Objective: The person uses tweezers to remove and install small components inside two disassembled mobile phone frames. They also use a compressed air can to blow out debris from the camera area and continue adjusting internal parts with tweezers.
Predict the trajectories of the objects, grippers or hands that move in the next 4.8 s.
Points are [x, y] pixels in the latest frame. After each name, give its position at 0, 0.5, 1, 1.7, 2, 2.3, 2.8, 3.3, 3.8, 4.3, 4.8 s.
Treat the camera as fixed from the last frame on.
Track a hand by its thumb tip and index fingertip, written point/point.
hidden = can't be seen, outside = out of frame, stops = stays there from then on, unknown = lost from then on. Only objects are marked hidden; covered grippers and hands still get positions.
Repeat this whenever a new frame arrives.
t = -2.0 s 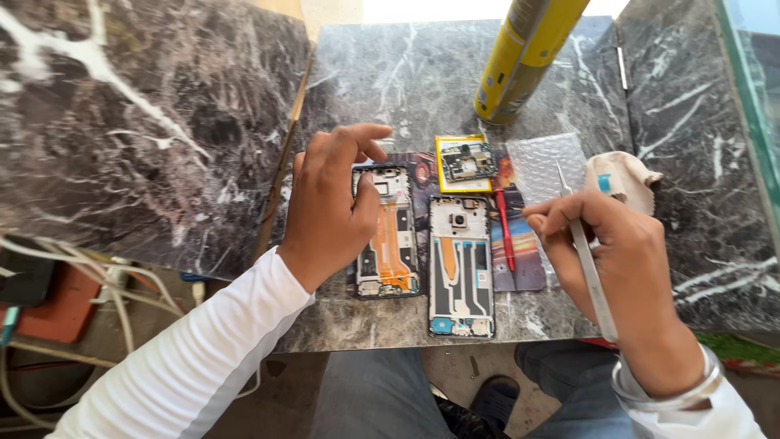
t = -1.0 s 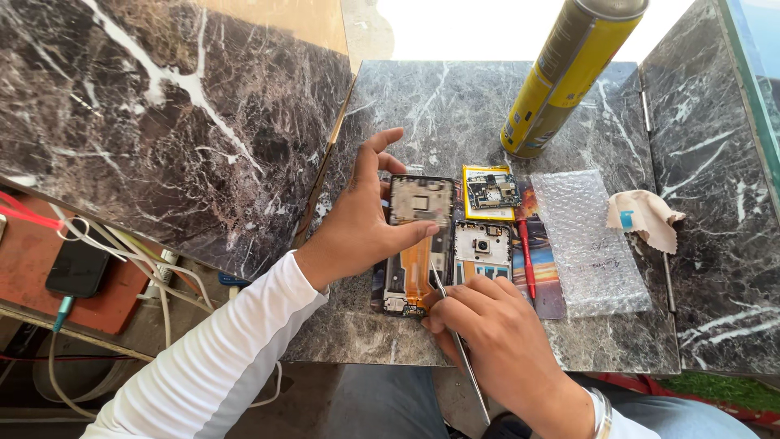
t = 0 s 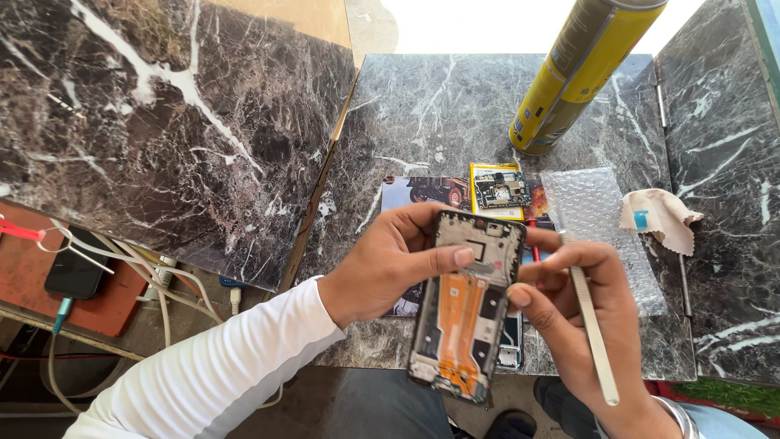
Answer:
phone frame with orange flex cable: [467, 305] [484, 308] [485, 311] [501, 267] [492, 282] [491, 222] [436, 248] [432, 233] [436, 250] [431, 255] [432, 257]
metal tweezers: [587, 311] [604, 308] [608, 317] [623, 314] [649, 298] [644, 297] [611, 323] [658, 349] [597, 356] [569, 347] [567, 338]
left hand: [463, 255]/[475, 229] [454, 250]/[494, 234] [444, 241]/[489, 232] [458, 295]/[488, 227] [453, 305]/[494, 233] [380, 202]/[453, 160] [420, 226]/[446, 186] [434, 226]/[444, 179] [440, 245]/[454, 196] [441, 252]/[454, 205] [441, 250]/[452, 205]
right hand: [522, 291]/[548, 261] [546, 290]/[569, 267] [543, 297]/[569, 275] [561, 284]/[600, 263] [602, 263]/[617, 249] [596, 260]/[608, 251] [585, 278]/[560, 267] [612, 291]/[574, 280] [529, 312]/[534, 284] [506, 305]/[515, 293] [506, 303]/[513, 290]

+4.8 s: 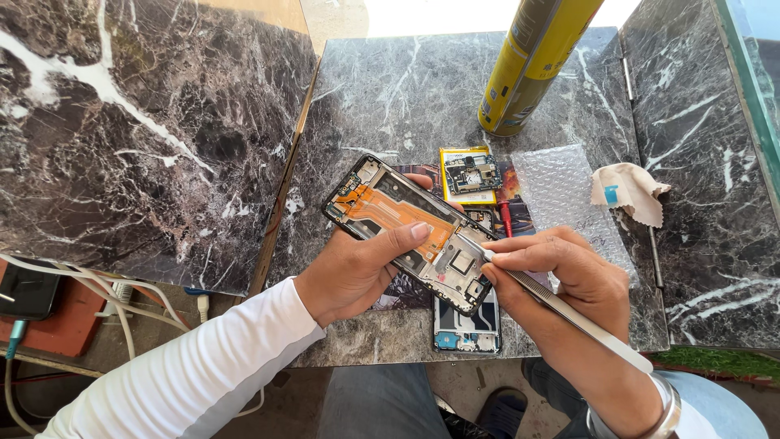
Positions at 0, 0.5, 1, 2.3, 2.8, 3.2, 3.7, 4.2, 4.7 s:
phone frame with orange flex cable: [412, 235] [412, 237] [412, 238] [389, 175] [387, 193] [389, 218] [384, 210] [403, 230] [405, 235]
phone frame with blue patches: [467, 307] [467, 307] [467, 307] [505, 268] [539, 256] [547, 241] stops
metal tweezers: [555, 302] [556, 292] [561, 306] [496, 340] [545, 296] [525, 293] [464, 257] [483, 251] [556, 196]
red screwdriver: [506, 219] [506, 219] [506, 219] [506, 219] [568, 231] [571, 220] stops
bubble wrap sleeve: [568, 207] [568, 207] [568, 207] [568, 207] [608, 217] [603, 203] stops
small black phone component: hidden hidden hidden hidden hidden [447, 231] [467, 218] [486, 206] [504, 194]
left hand: [421, 228]/[428, 180] [421, 231]/[428, 186] [422, 231]/[431, 183] [382, 173]/[388, 174] [385, 187]/[395, 182] [389, 182]/[404, 184] [378, 172]/[394, 172] [406, 206]/[388, 195] [409, 212]/[372, 194]
right hand: [491, 275]/[497, 260] [493, 268]/[498, 255] [496, 277]/[507, 266] [467, 318]/[482, 300] [519, 284]/[532, 263] [496, 264]/[499, 252] [449, 236]/[444, 229] [449, 236]/[463, 228] [517, 184]/[537, 177]

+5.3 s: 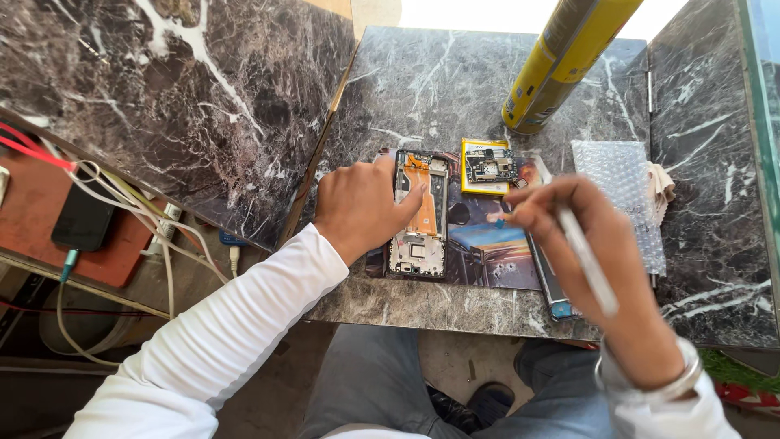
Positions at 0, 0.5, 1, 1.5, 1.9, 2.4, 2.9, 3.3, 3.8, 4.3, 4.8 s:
phone frame with orange flex cable: [419, 215] [423, 225] [429, 236] [426, 226] [429, 223] [432, 201] [426, 209] [430, 214] [430, 215] [434, 219] [447, 221]
metal tweezers: [578, 241] [478, 312] [519, 283] [589, 252] [554, 270] [523, 254] [497, 241] [489, 229] stops
yellow spray can: [563, 56] [563, 56] [563, 56] [563, 56] [563, 56] [563, 56] [563, 56] [563, 56] [736, 63] [519, 307] [505, 303]
left hand: [424, 186]/[386, 183] [427, 219]/[466, 199] [422, 273]/[456, 218] [429, 267]/[454, 194] [427, 268]/[443, 190] [447, 190]/[453, 180] [439, 191]/[438, 161] [435, 175]/[444, 175] [436, 176]/[444, 167] [438, 180]/[439, 167] [449, 182]/[454, 165]
right hand: [520, 215]/[530, 210] [451, 303]/[456, 285] [497, 275]/[499, 262] [532, 251]/[516, 227] [513, 259]/[511, 237] [550, 244]/[535, 269] [490, 254]/[513, 256] [564, 32]/outside [727, 85]/outside [489, 327]/[529, 250] [496, 296]/[530, 225]

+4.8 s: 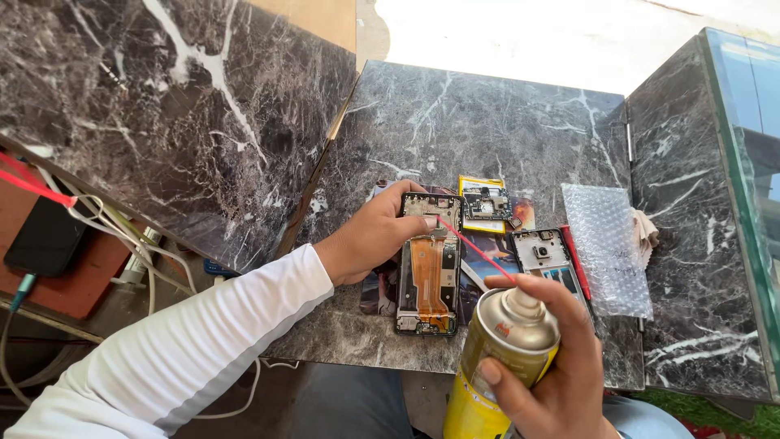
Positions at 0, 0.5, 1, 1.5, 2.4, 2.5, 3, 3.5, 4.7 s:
phone frame with orange flex cable: [429, 263] [429, 265] [428, 266] [428, 268] [425, 271] [424, 271] [422, 273] [404, 269] [406, 267]
metal tweezers: [477, 279] [477, 279] [477, 279] [477, 279] [477, 279] [477, 279] [477, 279] [512, 291] [488, 297]
yellow spray can: [502, 372] [505, 363] [506, 363] [504, 362] [629, 322] [672, 225] [602, 100] [598, 115] [598, 115]
right hand: [487, 357]/[525, 278] [498, 341]/[536, 264] [498, 341]/[540, 264] [498, 337]/[537, 261] [643, 296]/[738, 223] [675, 219]/outside [576, 64]/outside [488, 310]/[487, 267] [500, 310]/[489, 266]

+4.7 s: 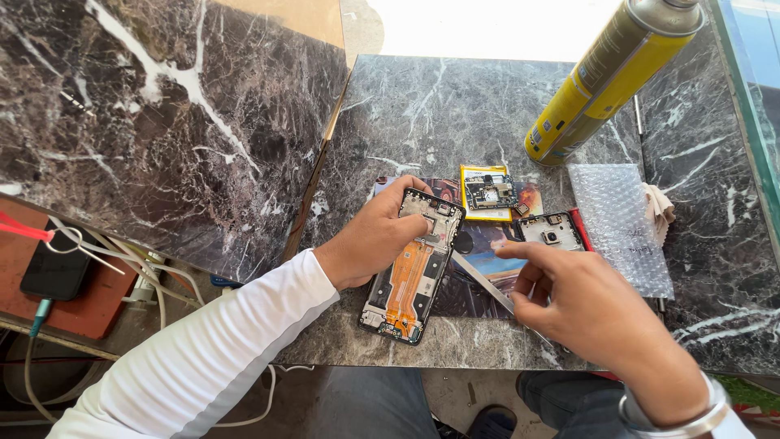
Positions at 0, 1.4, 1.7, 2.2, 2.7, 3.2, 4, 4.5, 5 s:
phone frame with orange flex cable: [412, 265] [456, 277] stops
metal tweezers: [494, 293] [522, 257] [513, 257] [510, 255] [511, 248] [503, 259] [515, 254] [510, 251] [500, 265]
left hand: [427, 225]/[436, 201] [444, 233]/[440, 215] [439, 232]/[436, 213] [440, 233]/[436, 212] [442, 234]/[431, 215] [441, 234]/[429, 216] [447, 232]/[434, 216] [447, 238]/[432, 218] [442, 233]/[427, 217]
right hand: [512, 302]/[497, 257] [464, 229]/[463, 214] [458, 230]/[455, 219] [455, 230]/[452, 219] [454, 228]/[447, 219] [446, 233]/[445, 219] [451, 232]/[457, 226] [454, 227]/[458, 227] [443, 235]/[450, 233]

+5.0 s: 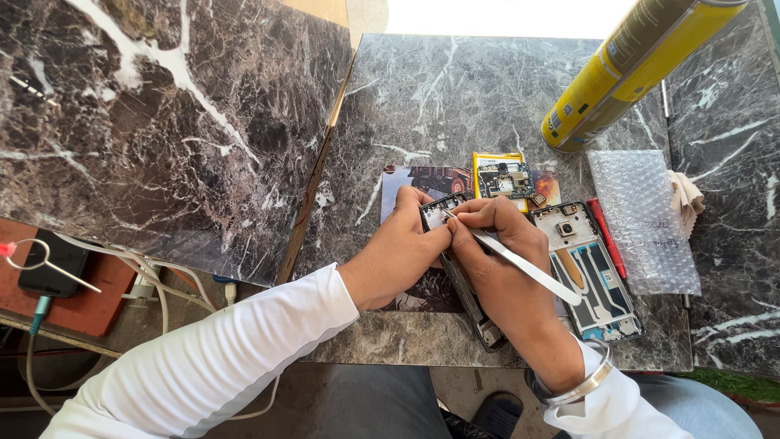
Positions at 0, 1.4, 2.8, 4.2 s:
metal tweezers: [514, 259] [500, 236] [470, 236] [475, 235]
left hand: [453, 224]/[436, 207] [461, 228]/[441, 205] [449, 231]/[433, 203] [420, 171]/[437, 191]
right hand: [454, 227]/[462, 224] [461, 208]/[483, 206] [447, 203]/[465, 198] [451, 195]/[477, 195]

